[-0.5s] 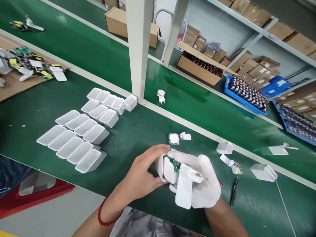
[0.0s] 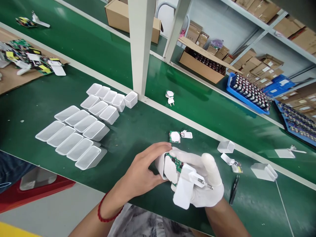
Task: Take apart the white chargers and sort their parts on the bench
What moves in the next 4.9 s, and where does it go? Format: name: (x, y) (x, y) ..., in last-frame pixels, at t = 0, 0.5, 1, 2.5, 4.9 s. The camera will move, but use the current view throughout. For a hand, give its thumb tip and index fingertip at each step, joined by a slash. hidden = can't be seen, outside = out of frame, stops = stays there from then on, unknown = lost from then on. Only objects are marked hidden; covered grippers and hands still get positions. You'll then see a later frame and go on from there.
white charger shell: (162, 166) (161, 162) (168, 163) (219, 172) (229, 125)
green circuit board with plug: hidden hidden (164, 162) (204, 171) hidden
white charger shell: (91, 158) (91, 158) (91, 158) hidden (105, 161)
green circuit board with plug: (170, 95) (170, 95) (170, 95) (170, 95) (217, 114)
left hand: (171, 174)/(173, 149) (169, 170)/(173, 149) (173, 171)/(170, 148) (170, 162)/(177, 152) (106, 166)/(106, 170)

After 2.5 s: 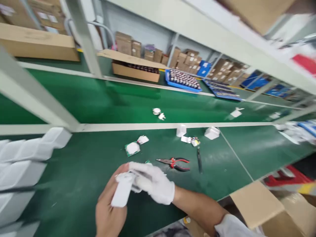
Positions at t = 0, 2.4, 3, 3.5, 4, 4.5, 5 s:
white charger shell: (126, 180) (120, 131) stops
green circuit board with plug: (126, 183) hidden (170, 111) stops
white charger shell: hidden outside (88, 211) (94, 206) (114, 183) (116, 180) (117, 180)
green circuit board with plug: (157, 112) (147, 114) (97, 199) (92, 207) (117, 177) (118, 175) (118, 175)
left hand: (124, 183)/(127, 168) outside (99, 212)/(92, 193) (106, 204)/(101, 185) (120, 190)/(115, 170) (123, 187)/(117, 167) (123, 188)/(118, 167)
right hand: (137, 179)/(123, 166) (148, 122)/(147, 116) (113, 203)/(110, 179) (115, 210)/(109, 182) (123, 190)/(126, 169) (124, 186)/(126, 167) (123, 186)/(126, 168)

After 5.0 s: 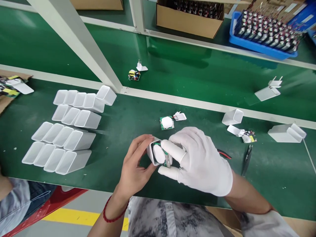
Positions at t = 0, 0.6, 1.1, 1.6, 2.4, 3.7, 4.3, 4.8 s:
white charger shell: (155, 153) (155, 151) (158, 150) (139, 160) (137, 168) (144, 178) (192, 148) (195, 143)
green circuit board with plug: (160, 154) (160, 152) (162, 152) (136, 159) (137, 169) (140, 178) (204, 134) (208, 129)
left hand: (157, 158)/(156, 140) (156, 157)/(156, 138) (156, 155)/(161, 141) (162, 159)/(146, 141) (147, 152)/(154, 139) (154, 157)/(157, 138) (170, 146)/(183, 137) (182, 148)/(189, 132)
right hand: (160, 161)/(164, 144) (160, 160)/(165, 141) (164, 153)/(165, 143) (153, 160)/(154, 135) (152, 155)/(148, 140) (151, 168)/(148, 152) (200, 131)/(193, 124) (208, 128)/(198, 124)

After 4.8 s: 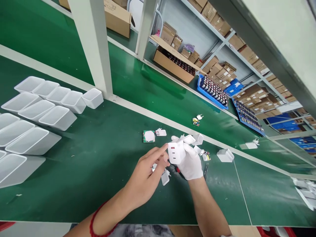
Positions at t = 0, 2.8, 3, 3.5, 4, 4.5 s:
white charger shell: (176, 152) hidden (210, 129) stops
green circuit board with plug: (185, 142) hidden (215, 123) stops
white charger shell: (58, 118) (85, 127) (101, 160) (126, 168) (137, 167) (135, 167)
green circuit board with plug: (196, 121) hidden (164, 157) (123, 183) (126, 180) (130, 174)
left hand: (166, 155)/(171, 144) (83, 136)/(86, 137) (107, 166)/(101, 161) (129, 177)/(129, 154) (140, 172)/(142, 149) (139, 173)/(142, 150)

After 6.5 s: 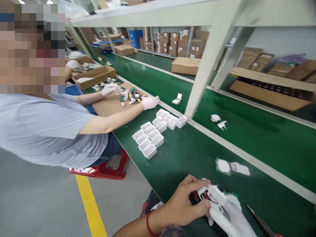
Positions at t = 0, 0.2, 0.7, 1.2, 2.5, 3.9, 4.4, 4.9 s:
white charger shell: (206, 196) (211, 188) (216, 187) (222, 189) (270, 195) hidden hidden hidden
green circuit board with plug: (211, 195) (207, 188) (211, 187) (212, 186) (256, 175) hidden hidden hidden
green circuit board with plug: (216, 118) (216, 118) (216, 118) (216, 118) (216, 118) (309, 166) (307, 159) outside
green circuit board with plug: (177, 101) (177, 101) (177, 101) (177, 101) (177, 101) (211, 135) (204, 146) (204, 146)
left hand: (212, 206)/(210, 183) (209, 194)/(213, 185) (207, 186)/(211, 172) (210, 186)/(214, 172) (233, 203)/(233, 176) (214, 139)/(216, 127) (192, 184)/(194, 177) outside
right hand: (208, 199)/(205, 186) (210, 198)/(200, 182) (209, 189)/(200, 181) (215, 191)/(205, 184) (261, 190)/(241, 180) (304, 169)/(315, 173) (305, 170)/outside unknown

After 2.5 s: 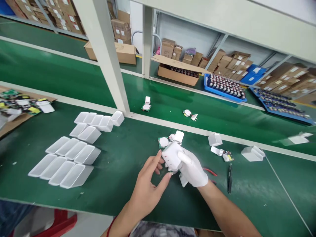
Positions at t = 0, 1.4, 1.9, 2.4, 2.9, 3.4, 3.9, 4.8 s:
white charger shell: (172, 156) (256, 136) stops
green circuit board with plug: (177, 140) hidden outside outside outside outside outside hidden
green circuit board with plug: (188, 113) (204, 117) (199, 115) (222, 129) (269, 160) (196, 173) (148, 177) (159, 168)
white charger shell: (215, 140) (215, 140) (215, 140) (215, 140) (210, 139) (156, 173) (146, 178) (151, 173)
green circuit board with plug: (147, 106) (150, 121) (146, 135) stops
left hand: (166, 172)/(163, 150) (152, 124)/(151, 113) (135, 180)/(136, 172) (217, 159)/(219, 146) (224, 147)/(217, 134) (165, 176)/(158, 157) (153, 185)/(148, 165) (161, 179)/(155, 162)
right hand: (178, 151)/(170, 150) (203, 120)/(206, 120) (199, 122)/(202, 115) unknown

